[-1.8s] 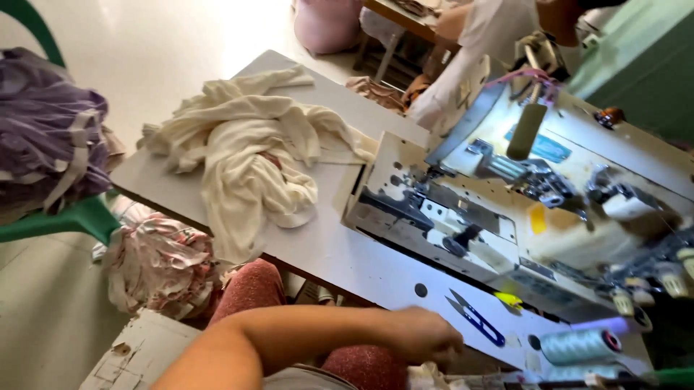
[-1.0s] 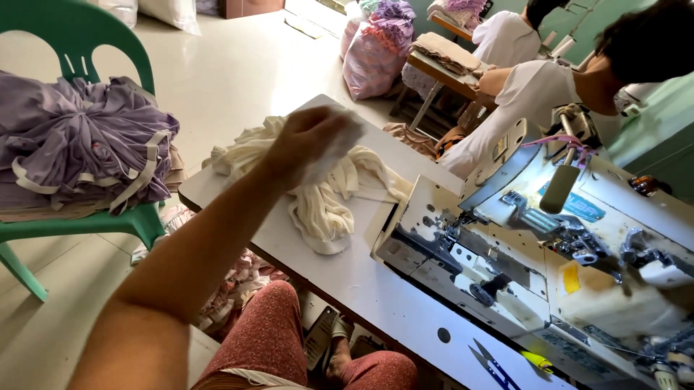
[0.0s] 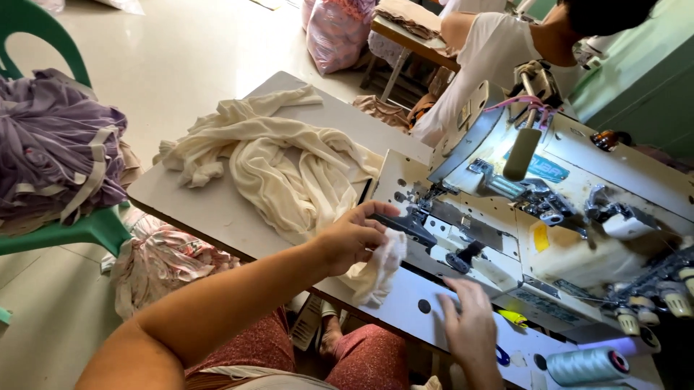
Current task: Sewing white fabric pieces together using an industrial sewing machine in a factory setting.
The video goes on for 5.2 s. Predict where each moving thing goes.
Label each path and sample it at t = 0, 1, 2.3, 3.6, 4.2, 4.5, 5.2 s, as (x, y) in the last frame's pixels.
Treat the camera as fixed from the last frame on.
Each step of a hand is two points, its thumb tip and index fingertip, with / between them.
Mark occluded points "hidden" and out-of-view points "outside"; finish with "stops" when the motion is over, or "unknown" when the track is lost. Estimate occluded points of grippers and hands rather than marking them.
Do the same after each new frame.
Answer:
cream-white fabric garment: (287, 179) (293, 179) (292, 182) (296, 180) (313, 187) (322, 183) (319, 162)
blue thread snips: (499, 353) (416, 289) (485, 331) stops
left hand: (383, 244)/(397, 217) (384, 251)/(399, 232) (381, 279)/(386, 277) (350, 283)/(364, 263) (404, 198)/(398, 202) (415, 192)/(413, 201) (436, 176)/(437, 176)
right hand: (440, 293)/(444, 279) (400, 293)/(405, 280) (410, 287)/(402, 281) (413, 303)/(412, 283) (408, 278)/(400, 266) (420, 277)/(419, 260) (426, 240)/(427, 227)

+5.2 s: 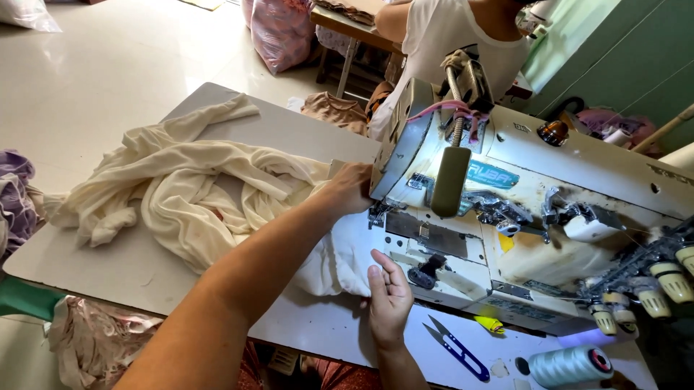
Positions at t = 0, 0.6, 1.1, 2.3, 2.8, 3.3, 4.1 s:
cream-white fabric garment: (233, 200) (216, 204) (178, 223) (193, 242) (186, 237) (205, 219) (201, 217)
left hand: (380, 189)/(382, 189) (373, 193)/(377, 195) (271, 272)/(268, 275) (329, 360)/(325, 348) (345, 294)/(357, 272) (342, 293)/(354, 271) (358, 239)/(357, 217)
right hand: (374, 270)/(375, 253) (371, 271)/(374, 253) (358, 295)/(368, 265) (330, 350)/(330, 337) (356, 338)/(356, 327) (378, 318)/(368, 303) (359, 284)/(358, 275)

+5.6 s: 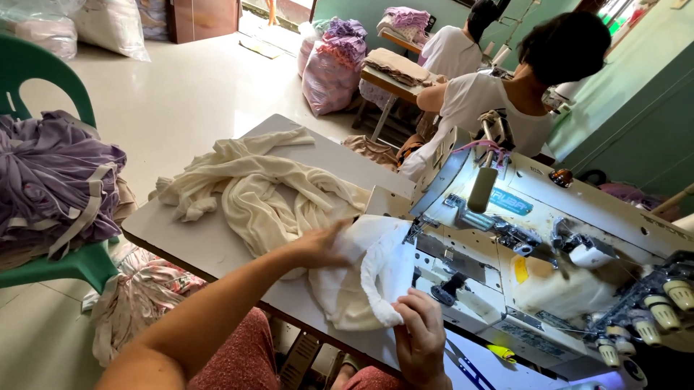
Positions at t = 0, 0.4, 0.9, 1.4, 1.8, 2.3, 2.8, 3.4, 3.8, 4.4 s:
cream-white fabric garment: (284, 211) (293, 216) (294, 219) (295, 216) (290, 208) (283, 206) (284, 203) (287, 246) (279, 210) (292, 201)
left hand: (347, 263)/(356, 219) (378, 236)/(390, 232) (407, 259)/(400, 257) (402, 256)/(397, 255) (402, 229)/(404, 217) (405, 213)/(408, 213) (399, 209)/(405, 204) (315, 219)/(332, 224) (349, 306)/(346, 311) (350, 242)/(344, 239)
right hand: (391, 315)/(394, 306) (387, 312)/(385, 305) (397, 302)/(399, 295) (395, 321)/(399, 311) (397, 284)/(400, 281) (396, 278)/(397, 274) (404, 271)/(399, 261) (375, 268)/(374, 252) (357, 302)/(358, 294) (368, 348)/(374, 350)

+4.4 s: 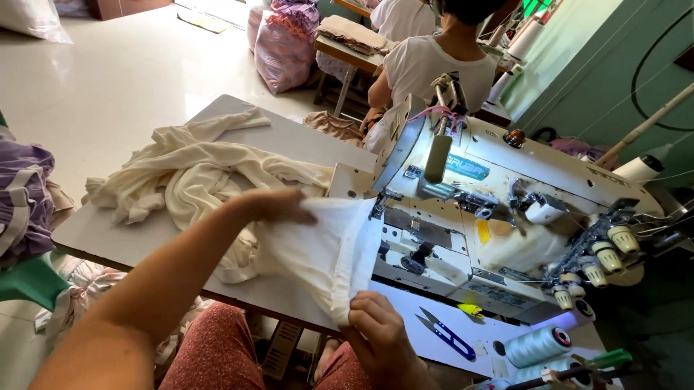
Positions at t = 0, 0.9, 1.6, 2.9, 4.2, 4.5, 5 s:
cream-white fabric garment: (244, 184) (242, 171) (230, 178) (245, 198) (246, 197) (243, 198) (241, 193)
left hand: (313, 220)/(308, 218) (299, 209)/(316, 196) (311, 172)/(329, 154) (366, 281)/(353, 286) (359, 222)/(359, 230) (360, 210)/(363, 212) (351, 188)/(362, 188)
right hand: (338, 323)/(344, 324) (353, 295)/(356, 289) (367, 237)/(370, 226) (338, 302)/(342, 295) (365, 298)/(368, 286) (365, 283)/(368, 272) (365, 259)/(367, 253)

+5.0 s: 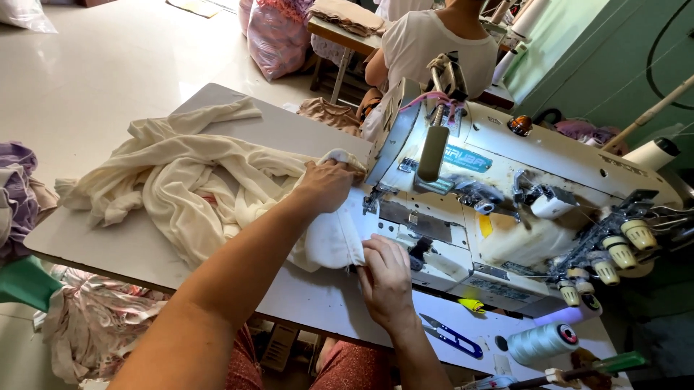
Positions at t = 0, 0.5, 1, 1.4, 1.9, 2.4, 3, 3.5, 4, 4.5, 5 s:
left hand: (342, 181)/(355, 180) (351, 247)/(322, 232) (354, 252)/(346, 246) (358, 229)/(356, 204) (357, 249)/(356, 235) (356, 232)/(349, 224) (353, 200)/(355, 182) (380, 191)/(392, 169) (342, 197)/(351, 191) (355, 171)/(357, 165) (348, 243)/(354, 206)
right hand: (356, 258)/(359, 252) (363, 272)/(360, 265) (336, 358)/(348, 357) (346, 300)/(349, 294) (349, 291)/(353, 286) (355, 276)/(358, 271) (355, 244)/(357, 237) (356, 249)/(355, 242) (358, 250)/(358, 247) (333, 240)/(340, 225) (446, 340)/(441, 319)

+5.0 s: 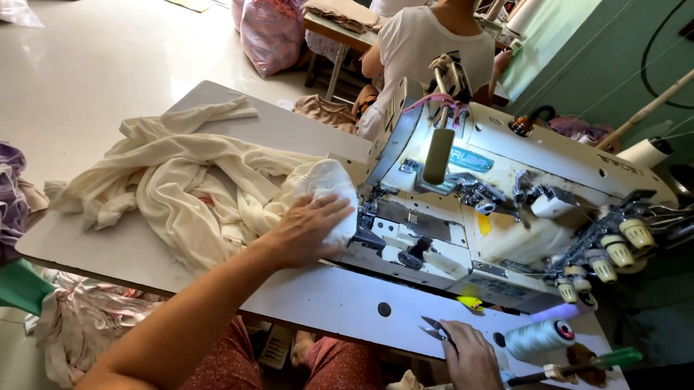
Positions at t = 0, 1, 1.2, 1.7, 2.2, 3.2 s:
cream-white fabric garment: (217, 184) (203, 193) (204, 198) (207, 198) stops
blue thread snips: (442, 334) (356, 228) (379, 241) (364, 258) (362, 258) (356, 254)
left hand: (349, 245)/(354, 208) (343, 211)/(332, 216) (343, 256)/(346, 249) (328, 231)/(335, 225) (338, 236)/(331, 230) (326, 223)/(326, 231)
right hand: (447, 339)/(442, 318) (363, 234)/(368, 231) (379, 243)/(383, 237) (366, 262)/(369, 254) (363, 263)/(366, 255) (357, 260)/(361, 248)

